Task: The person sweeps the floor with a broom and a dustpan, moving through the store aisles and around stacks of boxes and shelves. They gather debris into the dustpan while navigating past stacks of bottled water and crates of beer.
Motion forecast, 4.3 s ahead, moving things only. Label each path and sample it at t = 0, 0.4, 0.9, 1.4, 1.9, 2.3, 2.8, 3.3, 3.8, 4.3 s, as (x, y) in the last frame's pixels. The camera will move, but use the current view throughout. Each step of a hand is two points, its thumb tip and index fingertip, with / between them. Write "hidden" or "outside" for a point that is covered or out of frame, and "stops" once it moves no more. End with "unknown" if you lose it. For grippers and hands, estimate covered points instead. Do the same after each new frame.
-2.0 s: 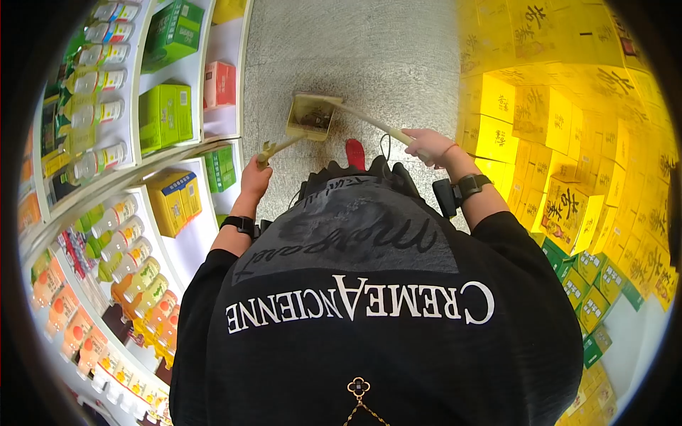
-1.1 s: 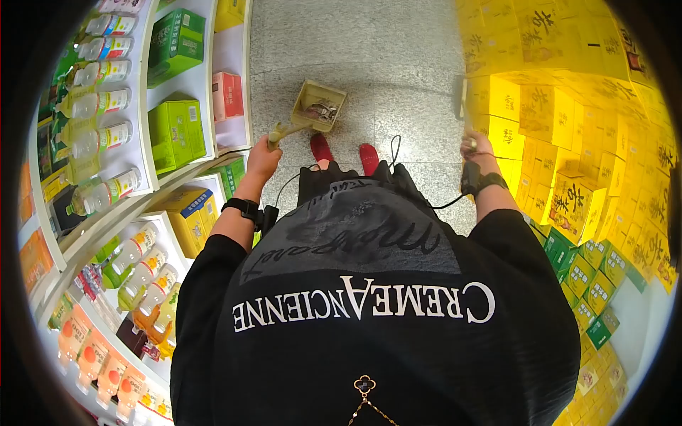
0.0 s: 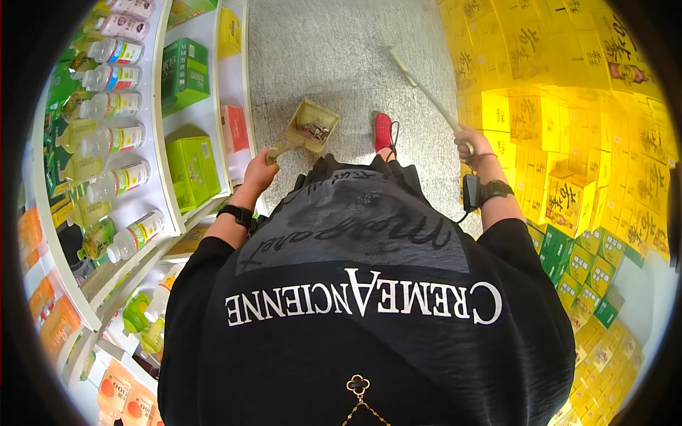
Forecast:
pale green long-handled dustpan: (311, 128) (325, 101) (346, 76) (349, 72) (345, 83) (343, 110) (332, 139) (314, 123) (313, 106) (322, 116)
pale green broom: (430, 98) (466, 66) (396, 37) (445, 32) (457, 21) (405, 54) (368, 84) outside (303, 38) (337, 54)
left hand: (275, 164)/(272, 154) (287, 156)/(282, 151) (318, 121)/(310, 120) (330, 118)/(319, 116) (333, 134)/(322, 132) (338, 152)/(326, 149) (335, 177)/(323, 175) (339, 175)/(331, 180) (349, 151)/(344, 157) (351, 160)/(344, 166)
right hand: (457, 133)/(455, 127) (466, 74)/(467, 77) (436, 62)/(428, 60) (470, 44)/(456, 39) (461, 28)/(464, 31) (446, 72)/(438, 68) (425, 66)/(408, 67) outside (344, 30)/(334, 31) (376, 20)/(362, 29)

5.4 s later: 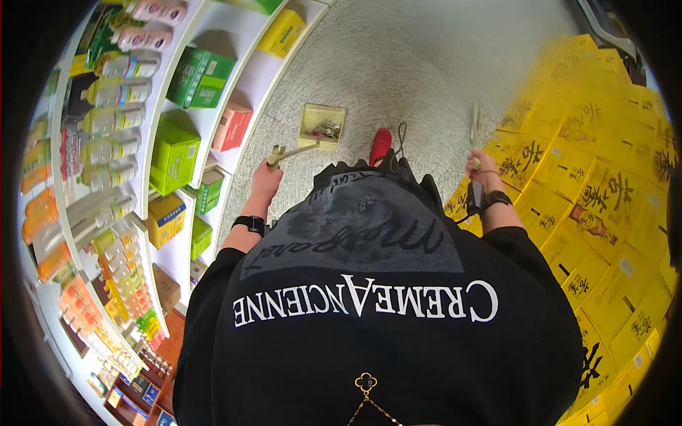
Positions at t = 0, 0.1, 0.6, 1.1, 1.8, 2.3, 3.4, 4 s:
pale green long-handled dustpan: (321, 128) (335, 119) (381, 95) (388, 79) (398, 34) (402, 6) outside outside
pale green broom: (475, 133) (471, 122) (412, 102) (509, 119) (497, 64) (447, 13) (532, 5) outside
left hand: (279, 171)/(275, 164) (288, 159)/(285, 152) (332, 113)/(330, 102) (339, 85)/(337, 75) (350, 36)/(348, 30) (360, 10)/(359, 4) outside outside
right hand: (472, 150)/(474, 154) (463, 145)/(466, 146) (455, 147)/(446, 135) (514, 161)/(512, 152) (494, 83)/(495, 85) (491, 44)/(482, 43) (537, 22)/(536, 22) (538, 4)/(527, 2)

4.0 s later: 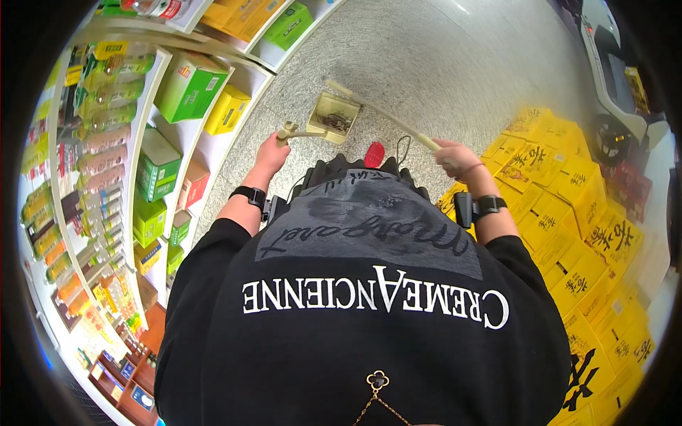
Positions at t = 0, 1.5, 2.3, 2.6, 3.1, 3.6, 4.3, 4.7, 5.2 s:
pale green long-handled dustpan: (331, 119) (257, 109) (270, 87) (290, 53) (336, 10) outside outside outside outside
pale green broom: (390, 116) (290, 75) (427, 3) (462, 8) outside outside (530, 77) (501, 10) outside
left hand: (286, 146)/(283, 135) (243, 157)/(239, 153) (248, 132)/(245, 131) (265, 96)/(262, 97) (305, 35)/(300, 36) (346, 1)/outside outside outside outside
right hand: (437, 155)/(430, 143) (326, 87)/(325, 84) (461, 18)/(460, 21) (462, 6)/(466, 9) outside (508, 25)/(498, 22) (534, 85)/(534, 88) (504, 27)/(504, 30) outside/(483, 0)

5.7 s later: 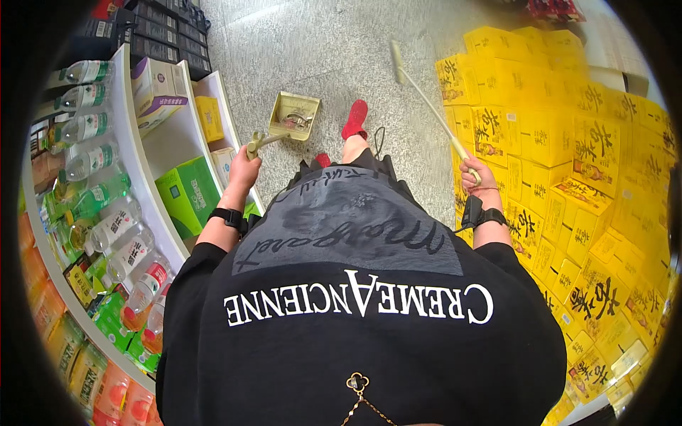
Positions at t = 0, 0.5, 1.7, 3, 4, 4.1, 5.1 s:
pale green long-handled dustpan: (293, 118) (319, 62) outside outside outside outside outside
pale green broom: (433, 109) (437, 50) (475, 7) outside outside outside outside
left hand: (256, 157)/(253, 149) (276, 98)/(271, 93) outside outside outside outside outside
right hand: (467, 159)/(460, 147) (450, 74)/(447, 70) (476, 18)/(477, 21) outside (525, 4)/(515, 1) (531, 7)/(521, 5) outside

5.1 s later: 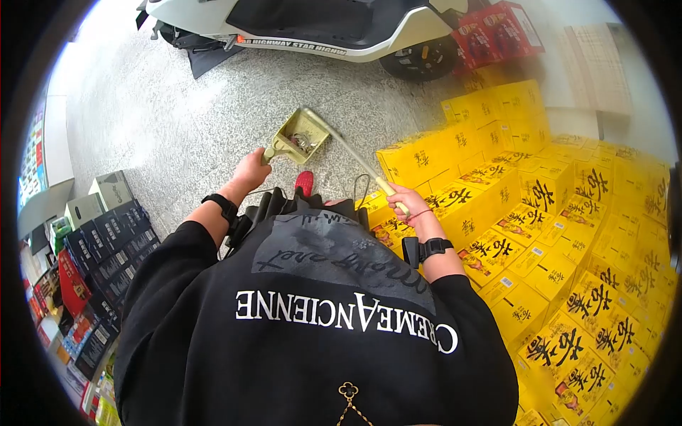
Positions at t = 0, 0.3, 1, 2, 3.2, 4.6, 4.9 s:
pale green long-handled dustpan: (299, 136) (314, 130) (346, 128) (311, 134) (193, 144) (167, 141) (155, 139)
pale green broom: (354, 154) (388, 145) (448, 122) (410, 89) (263, 97) (178, 105) (179, 67)
left hand: (267, 166)/(264, 156) (272, 158)/(270, 149) (308, 157)/(300, 150) (288, 163)/(278, 156) (191, 177)/(186, 169) (162, 171)/(157, 170) (154, 166)/(149, 165)
right hand: (388, 198)/(386, 181) (425, 194)/(419, 179) (454, 149)/(452, 145) (438, 115)/(435, 110) (314, 112)/(314, 101) (214, 77)/(212, 78) (208, 53)/(211, 51)

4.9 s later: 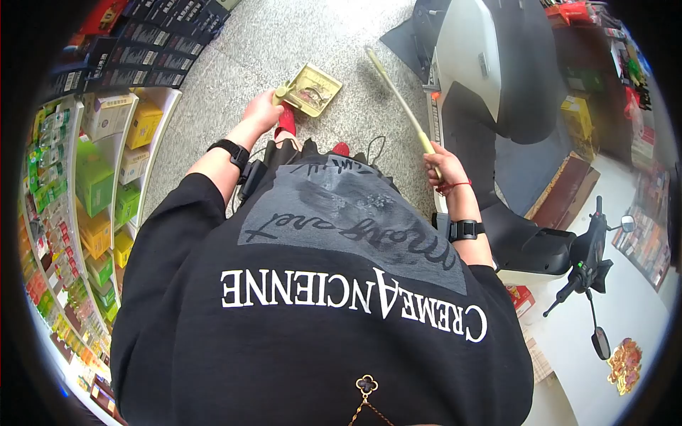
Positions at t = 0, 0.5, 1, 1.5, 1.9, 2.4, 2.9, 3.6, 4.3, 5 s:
pale green long-handled dustpan: (311, 91) (282, 40) (250, 14) outside outside outside outside outside outside hidden
pale green broom: (405, 106) (364, 63) (296, 16) outside outside outside outside outside outside hidden
left hand: (280, 106)/(277, 93) (257, 55)/(259, 46) (225, 31)/(231, 21) (222, 14)/(225, 6) outside outside outside outside outside unknown
right hand: (425, 156)/(426, 143) (374, 94)/(376, 93) (324, 39)/(331, 36) outside outside outside outside outside outside unknown

